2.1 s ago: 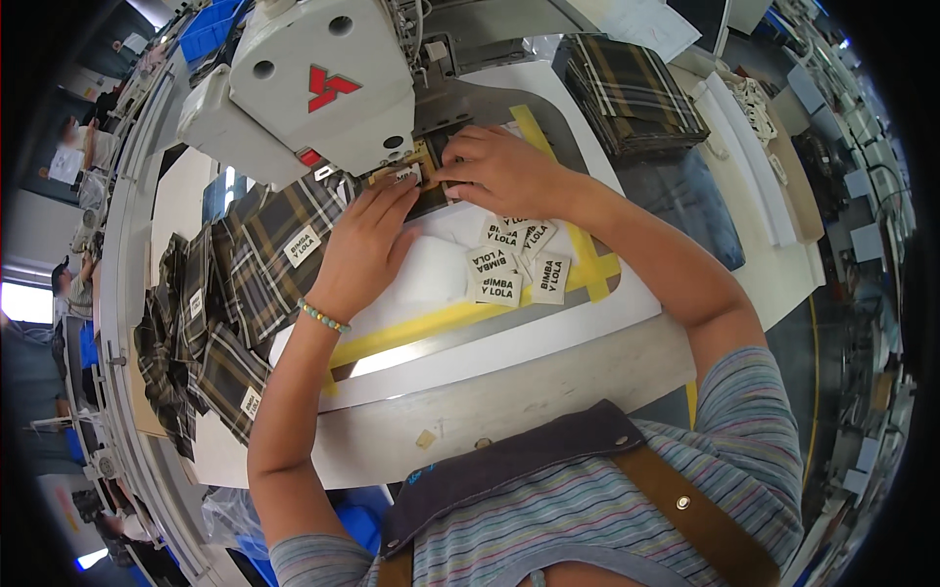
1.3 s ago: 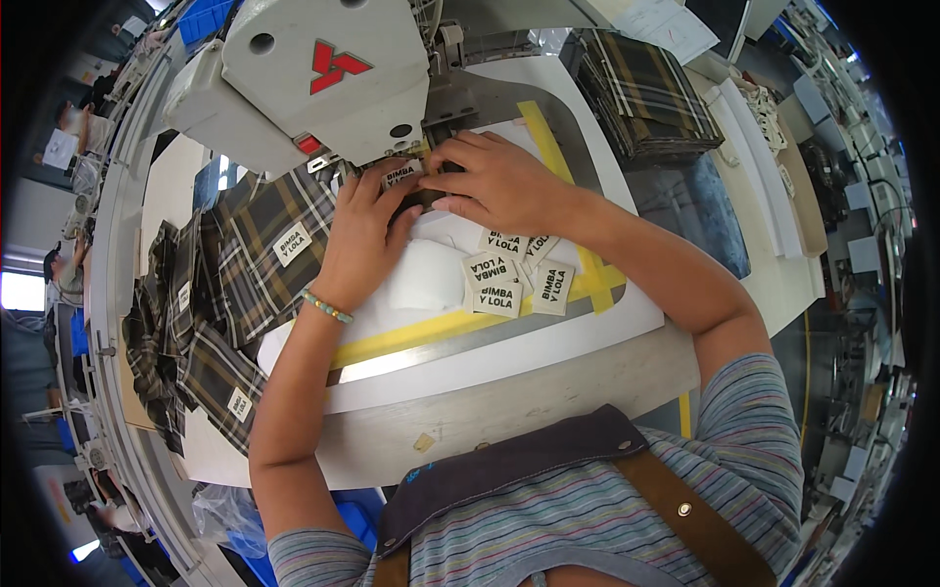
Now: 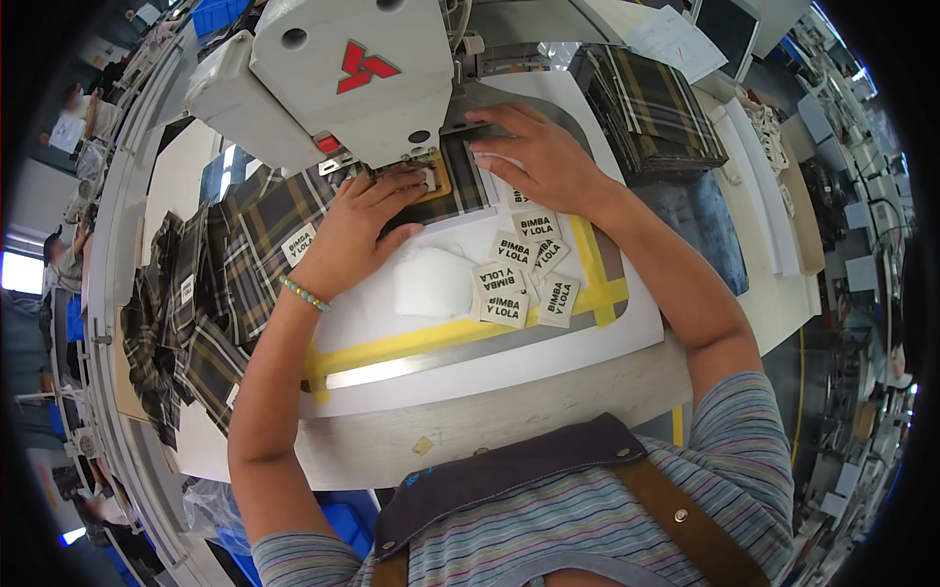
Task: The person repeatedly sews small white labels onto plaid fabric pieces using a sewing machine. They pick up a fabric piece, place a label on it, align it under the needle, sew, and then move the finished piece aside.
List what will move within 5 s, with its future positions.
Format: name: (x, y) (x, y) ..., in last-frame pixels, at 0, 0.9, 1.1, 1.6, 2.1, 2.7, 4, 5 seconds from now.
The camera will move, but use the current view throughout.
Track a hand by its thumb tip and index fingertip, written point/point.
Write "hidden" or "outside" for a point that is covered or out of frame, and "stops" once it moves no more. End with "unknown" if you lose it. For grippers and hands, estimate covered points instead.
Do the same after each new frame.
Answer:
plaid fabric piece: (426, 188) (405, 175) (404, 177) (434, 180) (430, 188) (419, 209) (284, 217) (279, 223)
white BIMBA Y LOLA label: (421, 179) (428, 180) (428, 180) (428, 180) (429, 196) (430, 229) hidden (276, 231)
thin white backing sheet: hidden hidden hidden hidden hidden hidden (458, 264) (470, 239)
left hand: (411, 227)/(420, 188) (362, 216)/(355, 188) (370, 216)/(355, 186) (404, 207)/(387, 197) (394, 230)/(384, 224) (389, 251)/(375, 247) (318, 255)/(298, 203) (454, 277)/(459, 202)
right hand: (482, 166)/(477, 154) (480, 190)/(463, 173) (479, 188)/(466, 173) (504, 200)/(505, 181) (512, 199)/(518, 191) (485, 241)/(482, 233) (490, 284)/(497, 276) (487, 265)/(487, 257)

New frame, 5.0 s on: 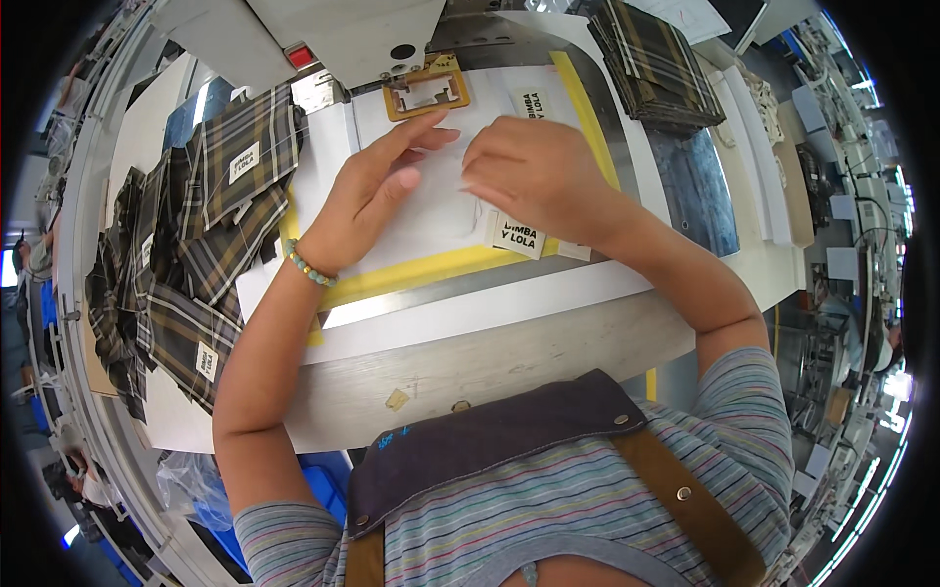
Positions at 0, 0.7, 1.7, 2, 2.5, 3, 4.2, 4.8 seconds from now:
plaid fabric piece: (661, 59) (661, 59) (661, 59) (661, 59) (661, 59) (661, 59) (661, 59) (645, 45)
thin white backing sheet: (458, 164) (490, 110) (433, 106) (431, 103) (435, 102) (436, 104) (445, 95) (445, 95)
left hand: (441, 201)/(449, 123) (446, 207)/(450, 141) (431, 186)/(435, 148) (432, 186)/(430, 134) (442, 192)/(422, 129) (451, 190)/(429, 120) (471, 240)/(476, 170) (464, 223)/(484, 170)
right hand: (476, 192)/(477, 184) (516, 115)/(518, 110) (483, 139)/(466, 129) (474, 151)/(459, 122) (472, 162)/(452, 122) (467, 158)/(451, 119) (658, 78)/(658, 59) (650, 54)/(647, 53)

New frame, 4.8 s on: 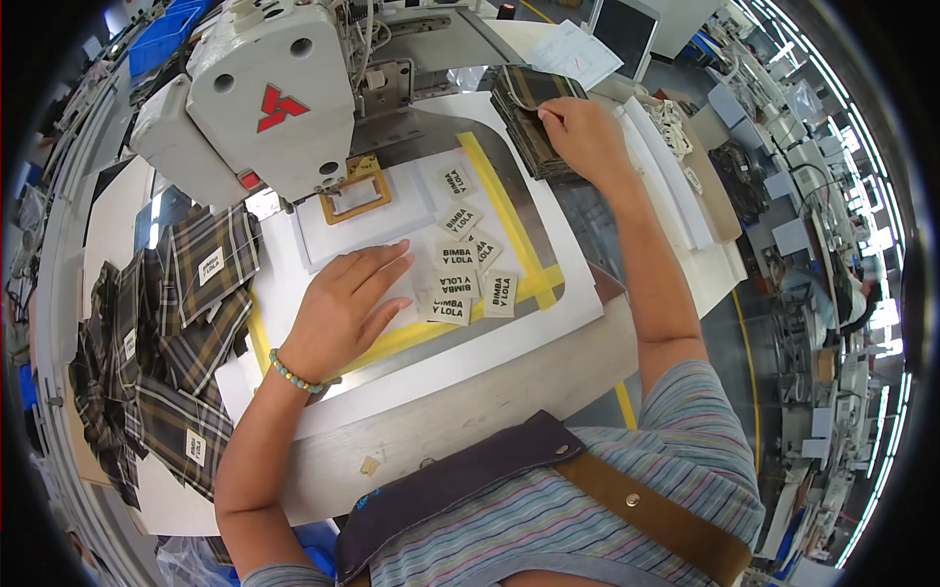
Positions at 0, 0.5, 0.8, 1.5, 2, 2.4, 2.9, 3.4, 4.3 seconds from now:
plaid fabric piece: (536, 109) (545, 117) (521, 107) (442, 163) (360, 198) (353, 204) (354, 206) stops
left hand: (400, 305)/(408, 258) (429, 293)/(441, 260) (447, 239)/(463, 190) (398, 216)/(405, 210) (320, 265)/(326, 247) (320, 293)/(323, 253) (323, 296)/(323, 253) (315, 300)/(318, 259) (321, 303)/(320, 268)
right hand: (543, 115)/(542, 114) (554, 105)/(554, 102) (514, 97)/(509, 95) (499, 197)/(494, 190) (425, 221)/(423, 216) (429, 243)/(419, 207) (430, 240)/(413, 198) (440, 235)/(418, 204) (458, 195)/(442, 165)

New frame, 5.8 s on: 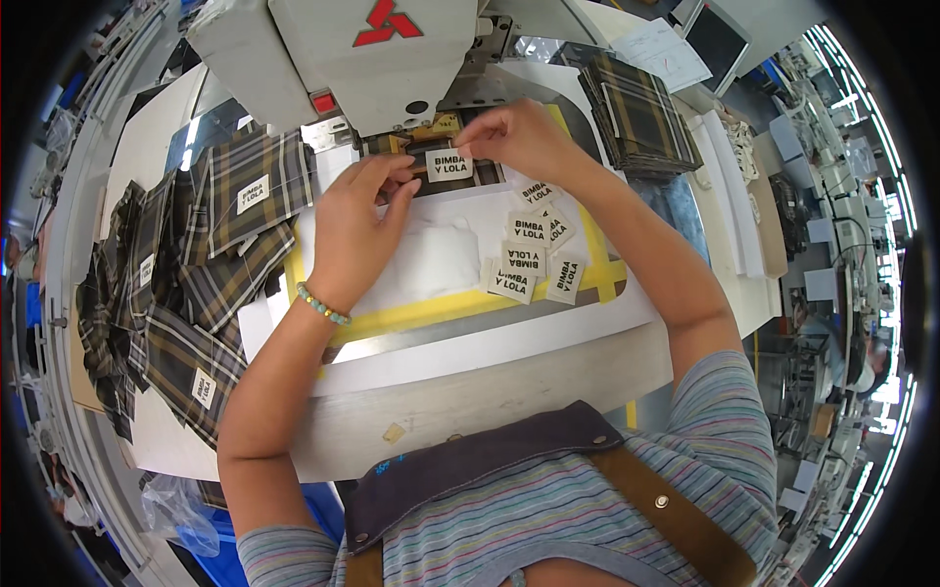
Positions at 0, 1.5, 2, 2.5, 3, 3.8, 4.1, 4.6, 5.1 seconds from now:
plaid fabric piece: (429, 164) (425, 161) (421, 165) (407, 168) (409, 166) (403, 162) (397, 155) (427, 143) (416, 159)
white BIMBA Y LOLA label: (448, 164) (428, 149) (420, 152) (410, 154) (422, 152) (416, 146) (419, 143) (425, 138) (407, 152)
left hand: (410, 188)/(407, 175) (417, 205)/(423, 163) (418, 204)/(420, 168) (385, 193)/(383, 157) (380, 204)/(377, 167) (378, 204)/(375, 162) (361, 207)/(362, 164) (340, 207)/(349, 173) (396, 197)/(407, 160)
right hand: (465, 153)/(461, 147) (474, 157)/(455, 150) (460, 166)/(433, 157) (446, 174)/(415, 166) (448, 171)/(421, 165) (439, 165)/(414, 157) (441, 159)/(421, 146) (516, 123)/(508, 112) (521, 126)/(515, 118)

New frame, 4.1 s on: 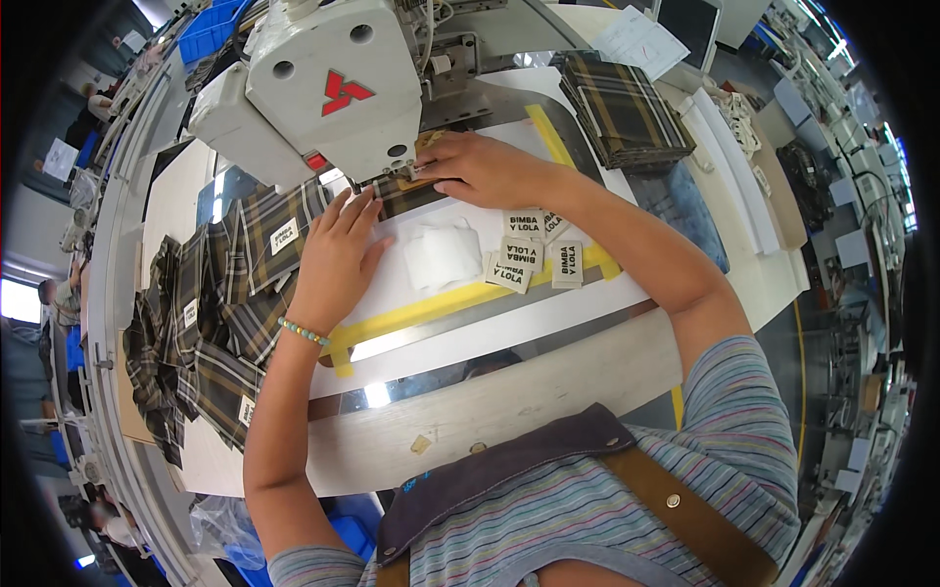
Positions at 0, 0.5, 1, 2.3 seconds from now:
plaid fabric piece: (405, 189) (428, 175) (421, 191) (409, 179)
left hand: (379, 240)/(374, 202) (358, 243)/(362, 212) (409, 228)/(413, 192) (394, 216)/(398, 182)
right hand: (444, 188)/(425, 178) (505, 142)/(497, 133) (511, 145)/(506, 138) (514, 149)/(502, 142)

